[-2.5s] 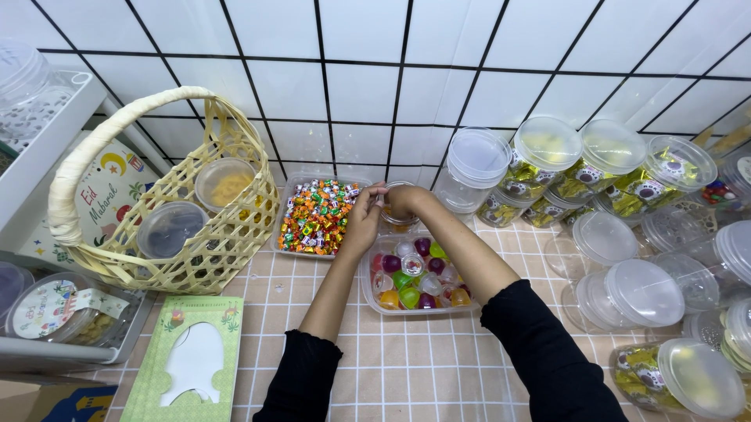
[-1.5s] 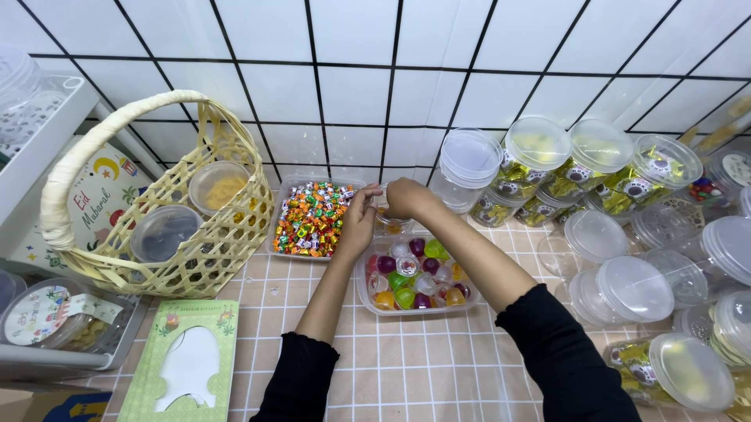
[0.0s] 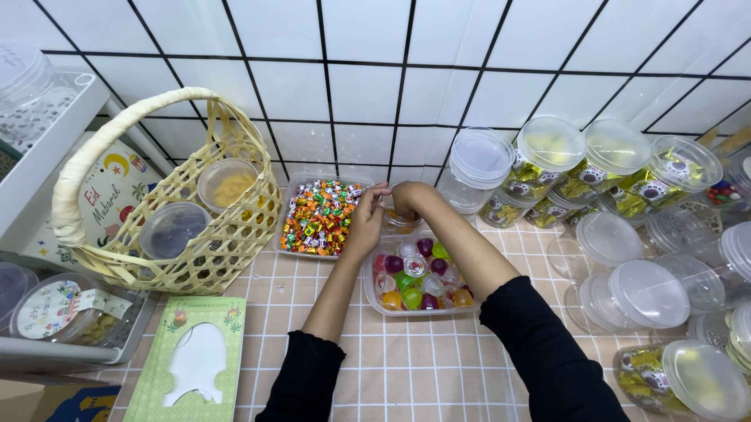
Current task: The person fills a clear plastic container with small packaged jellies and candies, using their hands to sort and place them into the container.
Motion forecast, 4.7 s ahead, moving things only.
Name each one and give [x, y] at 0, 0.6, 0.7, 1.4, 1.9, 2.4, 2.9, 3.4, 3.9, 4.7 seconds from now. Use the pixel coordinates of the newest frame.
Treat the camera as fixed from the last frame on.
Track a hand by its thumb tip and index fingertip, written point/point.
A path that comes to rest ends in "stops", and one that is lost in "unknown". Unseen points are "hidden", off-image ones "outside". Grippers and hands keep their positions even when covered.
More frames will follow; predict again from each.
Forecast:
orange jelly cup: [467, 272] [467, 272] [467, 272] [467, 272] [467, 271] [404, 205] hidden hidden hidden hidden
right hand: [405, 215]/[407, 210] [393, 208]/[394, 209] [391, 207]/[392, 208] [421, 226]/[418, 229] [465, 266]/[460, 258] [407, 197]/[405, 196] [400, 214]/[401, 209] [396, 216]/[400, 213] [401, 208]/[402, 204] [412, 304]/[386, 301]

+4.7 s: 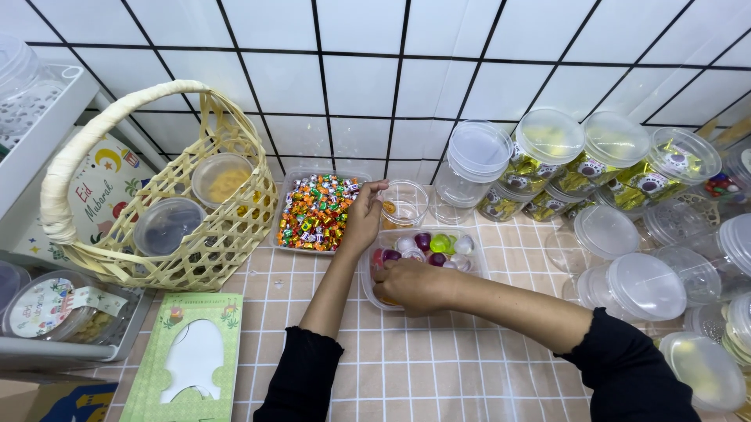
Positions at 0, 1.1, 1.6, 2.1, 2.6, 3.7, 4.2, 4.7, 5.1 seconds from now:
orange jelly cup: [386, 294] [391, 198] [396, 201] [401, 205] hidden hidden hidden hidden hidden
orange jelly cup: [459, 292] [459, 292] [459, 292] [459, 292] [457, 294] [419, 198] [414, 201] [410, 205] hidden
left hand: [378, 200]/[388, 188] [391, 206]/[389, 205] [392, 206]/[385, 208] [389, 198]/[391, 192] [421, 241]/[409, 206] [408, 216]/[405, 229] [409, 219]/[401, 228] [410, 219]/[404, 223] [411, 217]/[407, 221]
right hand: [409, 299]/[383, 297] [409, 204]/[403, 194] [401, 197]/[399, 200] [418, 209]/[419, 208] [454, 300]/[432, 265] [428, 196]/[414, 197] [407, 203]/[407, 196] [414, 200]/[409, 199] [410, 197]/[406, 189]

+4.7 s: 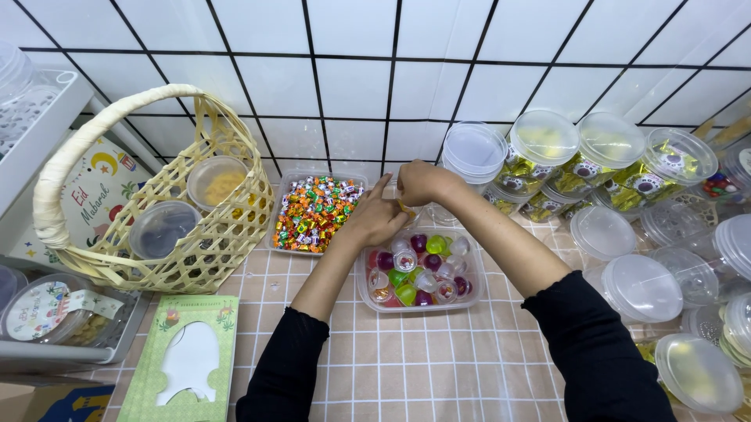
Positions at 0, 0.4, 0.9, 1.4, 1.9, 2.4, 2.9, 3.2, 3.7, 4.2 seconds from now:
left hand: [405, 219]/[399, 223] [405, 217]/[402, 221] [411, 217]/[409, 213] [412, 219]/[405, 220] [397, 210]/[402, 205] [411, 208]/[416, 198] [409, 208]/[413, 199] [393, 209]/[397, 210] [408, 238]/[397, 220] [406, 238]/[394, 225]
right hand: [408, 200]/[404, 199] [404, 197]/[401, 189] [406, 197]/[399, 188] [402, 202]/[402, 194] [407, 198]/[413, 184] [423, 208]/[423, 195] [421, 201]/[420, 189] [416, 192]/[415, 185] [398, 199]/[389, 187] [398, 202]/[396, 197]

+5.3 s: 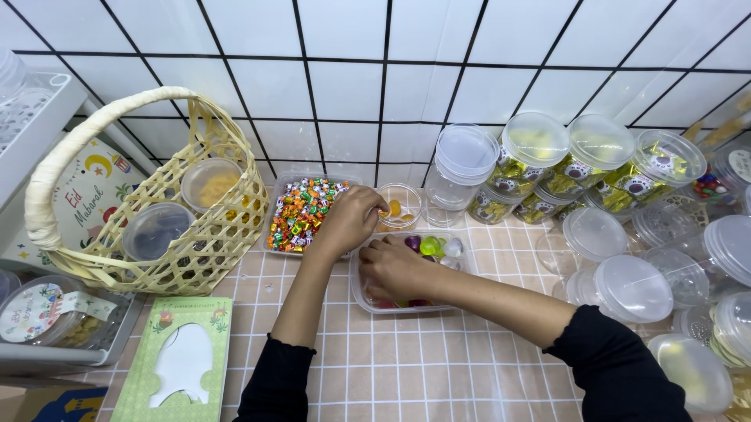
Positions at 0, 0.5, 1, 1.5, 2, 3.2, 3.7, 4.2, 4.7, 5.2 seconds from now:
orange jelly cup: hidden [374, 293] [392, 265] hidden hidden hidden hidden hidden hidden hidden
left hand: [374, 212]/[384, 213] [380, 206]/[391, 208] [387, 208]/[391, 208] [392, 215]/[384, 213] [385, 214]/[382, 213] [392, 218]/[382, 216] [384, 203]/[382, 205] [373, 203]/[376, 201] [393, 243]/[384, 224] [387, 242]/[386, 206]
right hand: [372, 289]/[366, 277] [378, 296]/[367, 281] [387, 268]/[392, 263] [397, 201]/[396, 200] [399, 202]/[396, 201] [402, 209]/[401, 203] [404, 217]/[397, 205] [384, 210]/[383, 205] [391, 198]/[393, 201] [397, 205]/[396, 203]

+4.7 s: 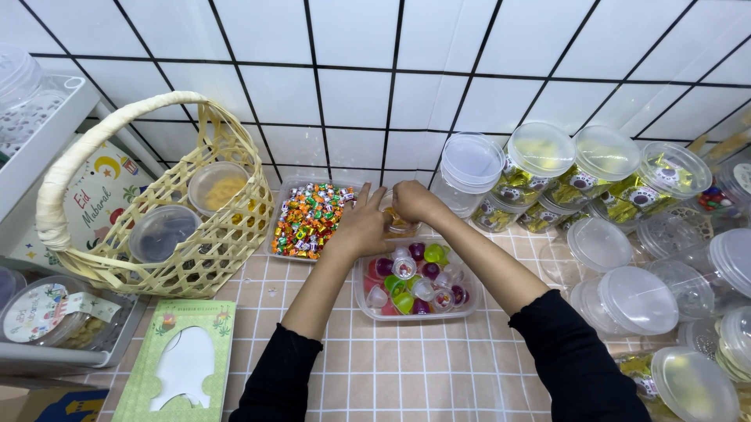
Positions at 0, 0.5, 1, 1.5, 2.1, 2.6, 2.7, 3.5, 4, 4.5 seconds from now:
left hand: [396, 249]/[388, 230] [391, 247]/[390, 212] [386, 251]/[386, 222] [388, 252]/[387, 212] [401, 241]/[389, 199] [384, 212]/[372, 205] [385, 212]/[372, 205] [393, 231]/[382, 218] [391, 233]/[385, 194] [382, 219]/[382, 190]
right hand: [395, 204]/[397, 207] [401, 211]/[400, 210] [396, 221]/[397, 221] [399, 219]/[396, 211] [399, 195]/[394, 194] [421, 199]/[414, 197] [423, 199]/[416, 197] [397, 206]/[401, 204] [396, 221]/[397, 221] [411, 282]/[394, 261]

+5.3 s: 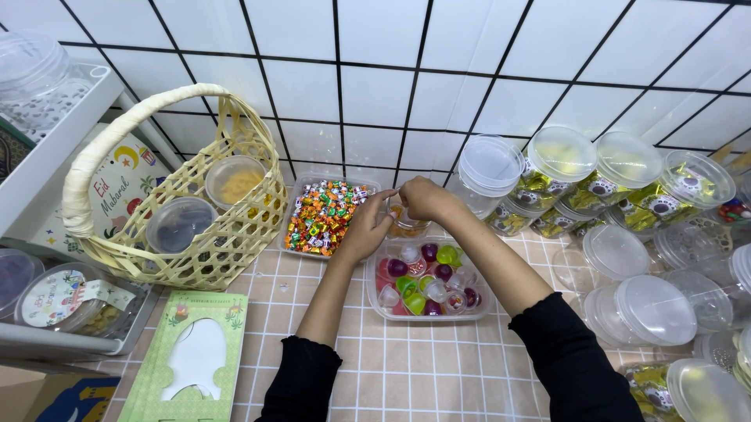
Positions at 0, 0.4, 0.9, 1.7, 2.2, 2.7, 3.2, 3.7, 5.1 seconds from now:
white jelly cup: [410, 253] [410, 253] [405, 233] [398, 203] [399, 210] [401, 213] [401, 214] [401, 214] hidden
white jelly cup: [469, 258] [469, 258] [469, 258] [469, 258] [469, 258] [469, 258] [453, 234] [436, 209] hidden
right hand: [416, 213]/[409, 207] [410, 214]/[407, 206] [418, 266]/[405, 256] [401, 199]/[398, 194] [400, 207]/[395, 207] [409, 203]/[408, 203] [478, 257]/[469, 252] [440, 223]/[430, 208] [416, 199]/[421, 198]

